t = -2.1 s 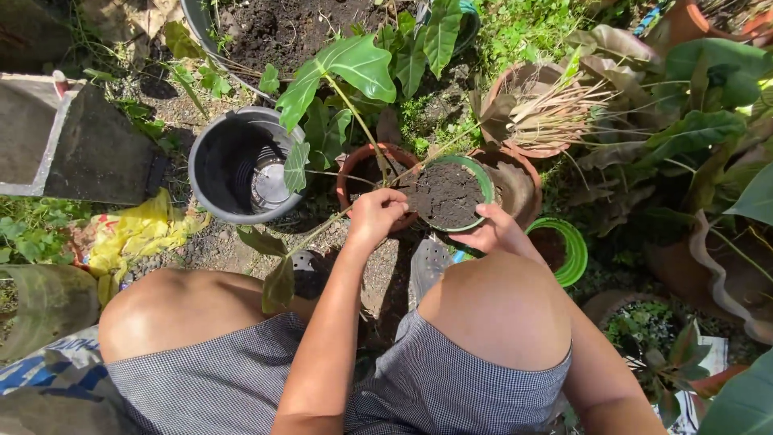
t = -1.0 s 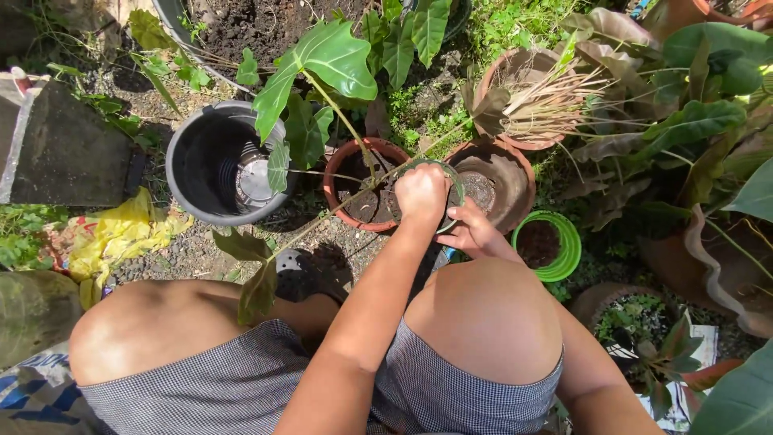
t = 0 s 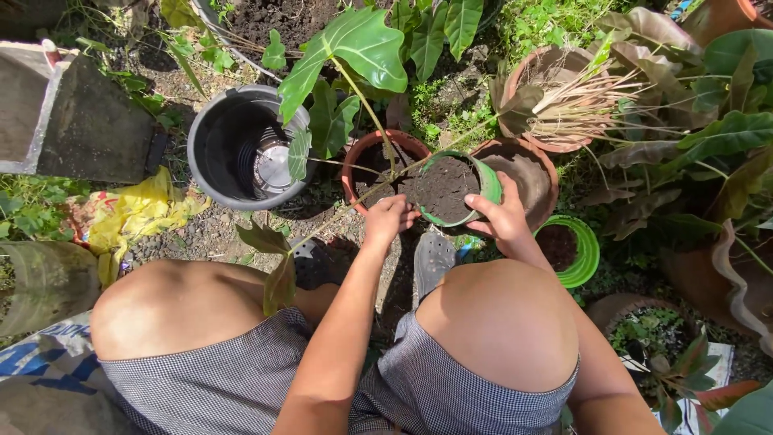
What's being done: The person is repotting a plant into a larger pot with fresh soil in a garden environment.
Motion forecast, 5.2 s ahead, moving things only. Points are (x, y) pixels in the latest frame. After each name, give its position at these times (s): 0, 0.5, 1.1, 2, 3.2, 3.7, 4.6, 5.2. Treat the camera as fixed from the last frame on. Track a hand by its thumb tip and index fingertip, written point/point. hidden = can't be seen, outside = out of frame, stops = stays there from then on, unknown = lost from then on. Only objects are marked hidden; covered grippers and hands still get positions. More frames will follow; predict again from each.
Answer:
small green plastic pot of soil: (459, 190) (463, 184) (469, 173) (481, 182) (490, 190) stops
left hand: (399, 200)/(405, 198) (393, 190)/(408, 187) (394, 190)/(392, 189) (384, 209)/(382, 207) (402, 205)/(393, 186) (381, 184)/(377, 185) (370, 189)/(372, 178) (382, 205)/(374, 196)
right hand: (471, 199)/(497, 173) (450, 197)/(499, 164) (466, 180)/(509, 163) (501, 190)/(514, 185) (406, 187)/(406, 185) (398, 233)/(391, 228) (409, 193)/(402, 181) (410, 189)/(406, 183)

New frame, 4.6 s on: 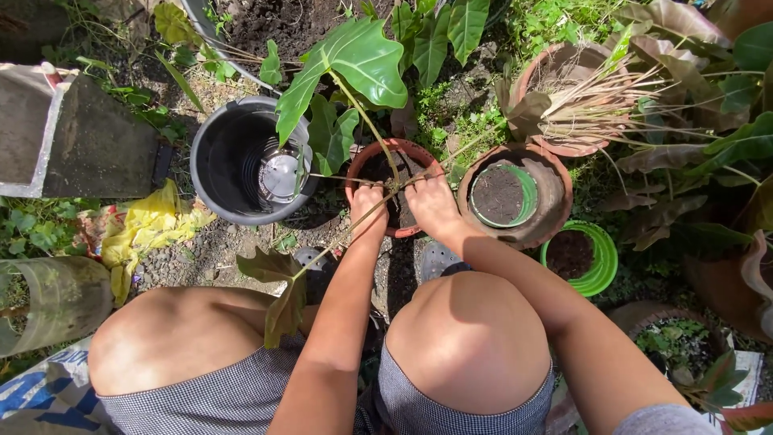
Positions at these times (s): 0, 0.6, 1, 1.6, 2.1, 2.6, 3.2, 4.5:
left hand: (379, 197)/(381, 186) (392, 215)/(383, 205) (392, 213)/(390, 197) (382, 205)/(380, 203) (360, 219)/(360, 215) (371, 243)/(362, 251) (353, 211)/(351, 211) (371, 214)/(367, 216)
right hand: (420, 201)/(411, 188) (420, 198)/(416, 191) (421, 209)/(411, 202) (413, 196)/(418, 186) (403, 205)/(407, 206) (386, 249)/(385, 227) (400, 213)/(398, 210) (405, 207)/(407, 202)

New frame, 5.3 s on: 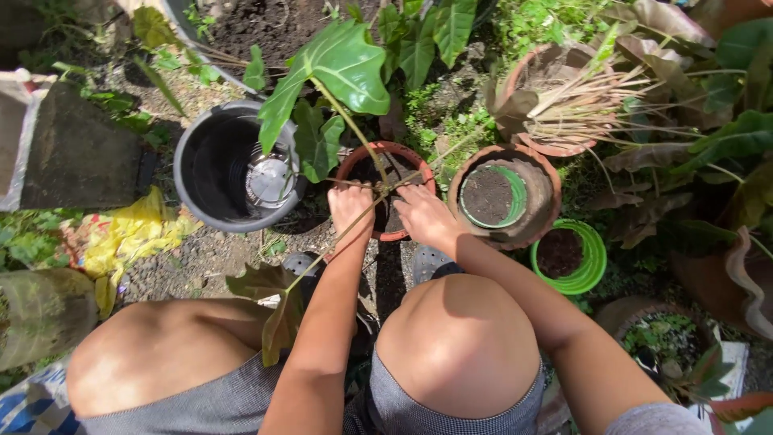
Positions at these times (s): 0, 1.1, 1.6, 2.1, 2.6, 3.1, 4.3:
small green plastic pot of soil: (493, 197) (458, 219) (430, 214) (459, 205) (510, 184) (494, 189) (494, 189)
left hand: (366, 196)/(367, 195) (365, 196)/(368, 188) (364, 193)/(371, 184) (366, 197)/(362, 184) (384, 208)/(375, 190) (410, 213)/(379, 200) (350, 183)/(350, 174)
right hand: (408, 211)/(404, 203) (451, 230)/(467, 212) (420, 239)/(433, 219) (465, 246)/(483, 234) (487, 215)/(500, 218) (433, 215)/(444, 189) (407, 221)/(388, 204)

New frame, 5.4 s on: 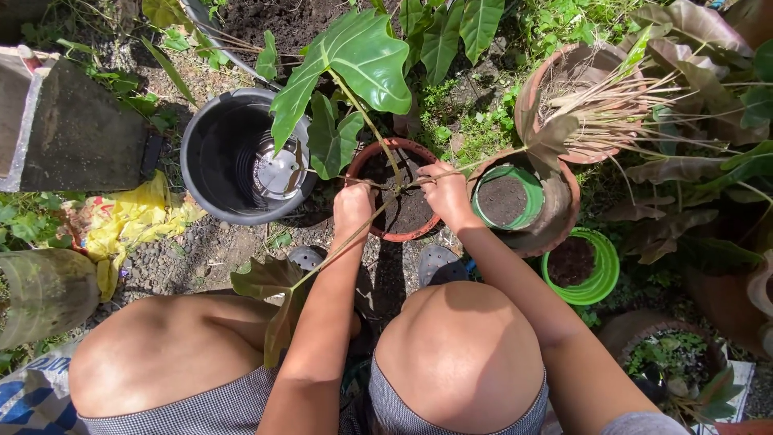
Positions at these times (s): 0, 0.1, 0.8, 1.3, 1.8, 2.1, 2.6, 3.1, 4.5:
left hand: (370, 191)/(369, 192) (375, 189)/(371, 191) (408, 222)/(399, 216) (403, 218)/(398, 210) (368, 219)/(357, 210) (384, 211)/(374, 191) (381, 193)/(386, 159) (373, 206)/(372, 185) (371, 193)/(373, 184)
right hand: (422, 181)/(420, 174) (421, 177)/(421, 175) (424, 181)/(421, 172) (417, 206)/(416, 193) (398, 245)/(392, 234) (423, 199)/(415, 187) (414, 181)/(395, 163) (430, 202)/(414, 184) (427, 225)/(417, 222)

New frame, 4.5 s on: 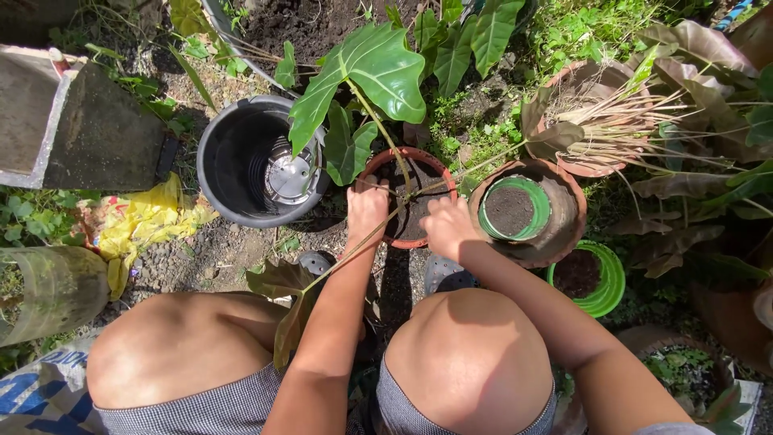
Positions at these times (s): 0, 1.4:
left hand: (381, 197)/(383, 188) (402, 222)/(398, 202)
right hand: (435, 231)/(425, 227) (407, 237)/(410, 212)

